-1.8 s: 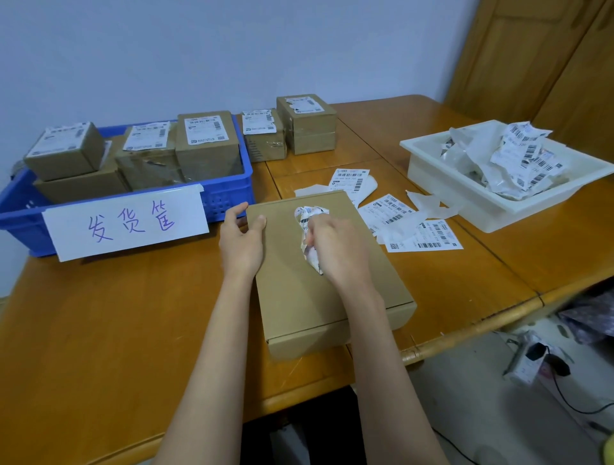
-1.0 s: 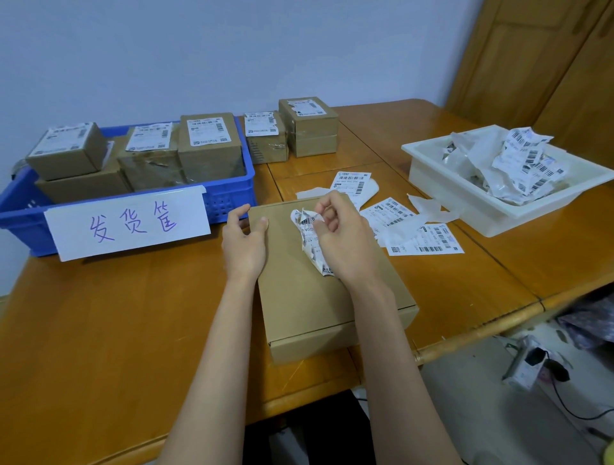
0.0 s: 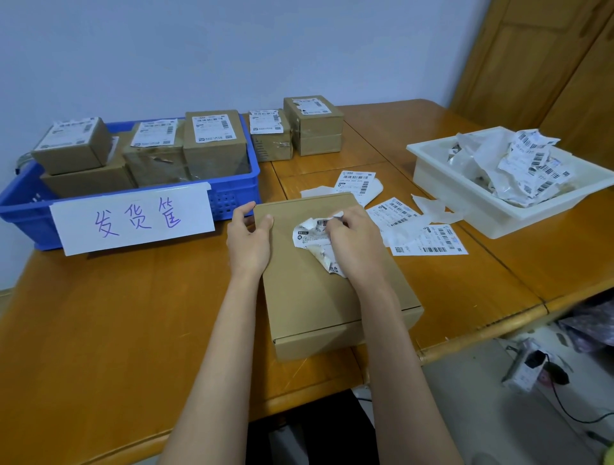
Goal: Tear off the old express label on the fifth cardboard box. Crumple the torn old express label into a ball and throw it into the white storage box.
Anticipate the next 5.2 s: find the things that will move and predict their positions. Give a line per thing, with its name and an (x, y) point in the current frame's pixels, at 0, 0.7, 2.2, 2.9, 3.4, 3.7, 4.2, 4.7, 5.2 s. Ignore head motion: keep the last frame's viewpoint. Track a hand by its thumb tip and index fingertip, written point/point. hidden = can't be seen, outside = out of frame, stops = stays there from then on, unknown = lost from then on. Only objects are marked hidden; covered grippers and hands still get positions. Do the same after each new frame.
crumpled old express label: (319, 240) (321, 234) (321, 226) (334, 224) (340, 221) (362, 219) (605, 149) (530, 154) (541, 147)
left hand: (266, 212)/(252, 199) (267, 212)/(253, 199) (266, 213)/(252, 199) (267, 212)/(253, 199) (269, 208)/(250, 195) (289, 186)/(276, 165) (491, 203)/(498, 206) (493, 204)/(491, 206) (491, 204)/(486, 208)
right hand: (334, 222)/(335, 235) (337, 228)/(344, 190) (319, 247)/(327, 244) (339, 235)/(339, 233) (344, 229)/(346, 233) (361, 225)/(363, 228) (607, 159)/(613, 154) (537, 155)/(528, 145) (557, 153)/(567, 150)

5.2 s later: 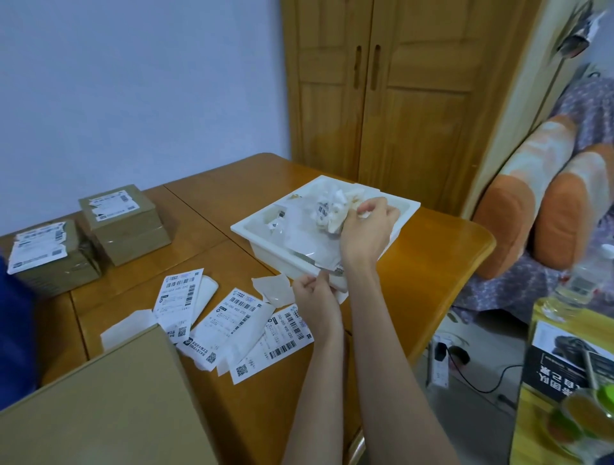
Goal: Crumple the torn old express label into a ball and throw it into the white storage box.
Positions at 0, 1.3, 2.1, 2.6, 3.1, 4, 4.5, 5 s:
crumpled old express label: (338, 211) (308, 213) stops
curled shipping label with white backing: (204, 293) (204, 293) (204, 293) (204, 293) (209, 298) (227, 287) (236, 290) (227, 310)
left hand: (323, 272)/(319, 278) (332, 274)/(325, 284) (234, 314)/(241, 302) (178, 336)/(173, 329) (186, 335)/(168, 331) (227, 298)/(227, 302) (208, 310)/(218, 316) (228, 307)/(224, 309)
right hand: (356, 209)/(360, 205) (320, 217)/(328, 211) (277, 326)/(269, 318) (215, 297)/(214, 268) (220, 292)/(224, 279) (229, 318)/(228, 316) (222, 321)/(226, 307) (227, 318)/(224, 310)

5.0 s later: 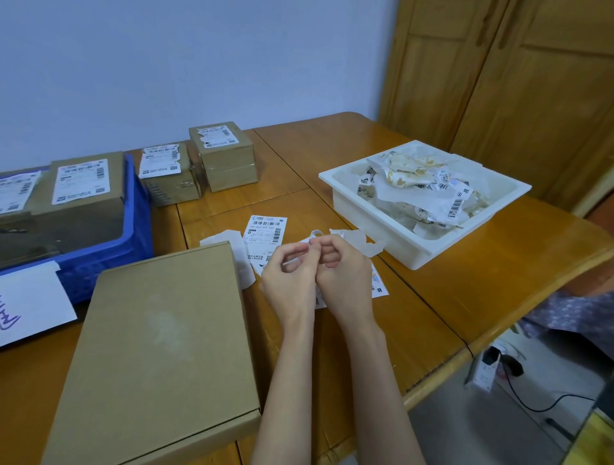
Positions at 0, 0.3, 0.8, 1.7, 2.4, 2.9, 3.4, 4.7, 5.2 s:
curled shipping label with white backing: (312, 245) (312, 247) (313, 248) (315, 255) (319, 256) (322, 261) (325, 261) (329, 255) (320, 256)
left hand: (314, 242)/(309, 244) (305, 247)/(308, 245) (306, 242)/(308, 246) (321, 244)/(316, 247) (315, 246)/(319, 250) (314, 245)/(320, 245) (316, 245)/(322, 246) (310, 248)/(320, 251) (300, 249)/(309, 254)
right hand: (310, 253)/(309, 245) (316, 257)/(310, 242) (312, 246)/(312, 246) (329, 244)/(317, 247) (325, 242)/(320, 248) (325, 245)/(322, 246) (332, 242)/(326, 246) (346, 249)/(333, 256) (341, 242)/(323, 253)

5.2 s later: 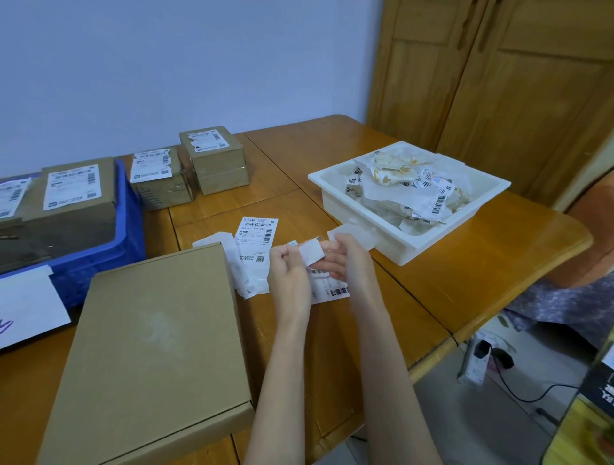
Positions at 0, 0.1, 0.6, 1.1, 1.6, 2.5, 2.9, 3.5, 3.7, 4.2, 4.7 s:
curled shipping label with white backing: (310, 254) (313, 252) (321, 239) (318, 255) (320, 251) (319, 255) (319, 254) (317, 258) (313, 258) (315, 260) (317, 246)
left hand: (291, 248)/(299, 253) (298, 250)/(303, 255) (307, 239)/(310, 246) (299, 247)/(304, 256) (314, 240)/(310, 245) (305, 246)/(310, 247) (306, 240)/(310, 244) (296, 248)/(299, 246) (294, 249)/(299, 249) (292, 253)/(296, 251) (300, 235)/(301, 258)
right hand: (330, 240)/(313, 251) (314, 244)/(311, 246) (317, 242)/(316, 250) (327, 252)/(322, 252) (316, 234)/(315, 250) (328, 238)/(325, 249) (326, 240)/(318, 245) (325, 250)/(321, 253) (330, 237)/(309, 247) (331, 244)/(330, 266) (328, 231)/(325, 251)

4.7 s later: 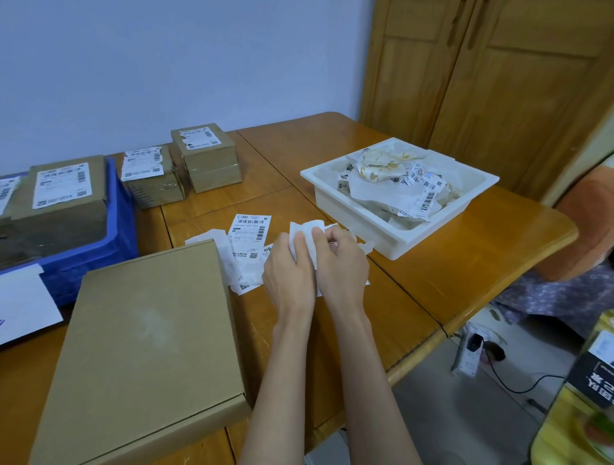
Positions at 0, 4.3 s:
curled shipping label with white backing: (309, 242) (304, 253)
left hand: (292, 231)/(294, 254) (263, 225)/(286, 238)
right hand: (320, 227)/(317, 246) (325, 240)/(319, 245)

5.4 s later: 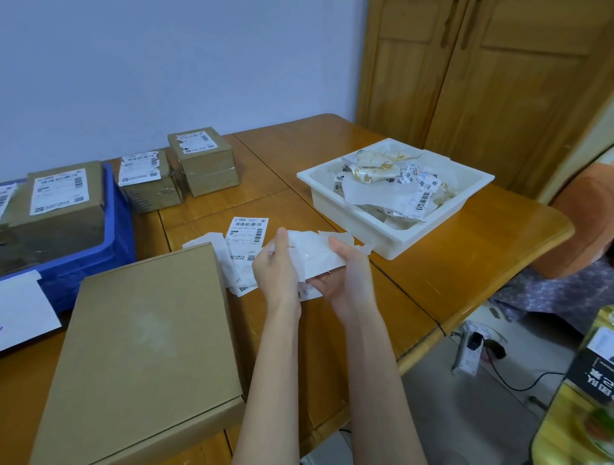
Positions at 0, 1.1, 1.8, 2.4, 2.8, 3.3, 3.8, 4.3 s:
curled shipping label with white backing: (311, 254) (300, 262) (302, 261) (307, 251) (306, 252) (289, 247) (300, 233) (309, 242)
left hand: (281, 230)/(296, 244) (272, 242)/(289, 247) (257, 249)/(278, 255) (289, 229)/(297, 247) (271, 232)/(284, 252) (247, 243)/(263, 243) (295, 238)/(297, 257) (297, 245)/(306, 257)
right hand: (323, 241)/(313, 239) (311, 243)/(305, 248) (321, 243)/(315, 252) (320, 222)/(315, 233) (318, 229)/(309, 231) (281, 263)/(284, 250) (323, 236)/(312, 258) (343, 231)/(331, 254)

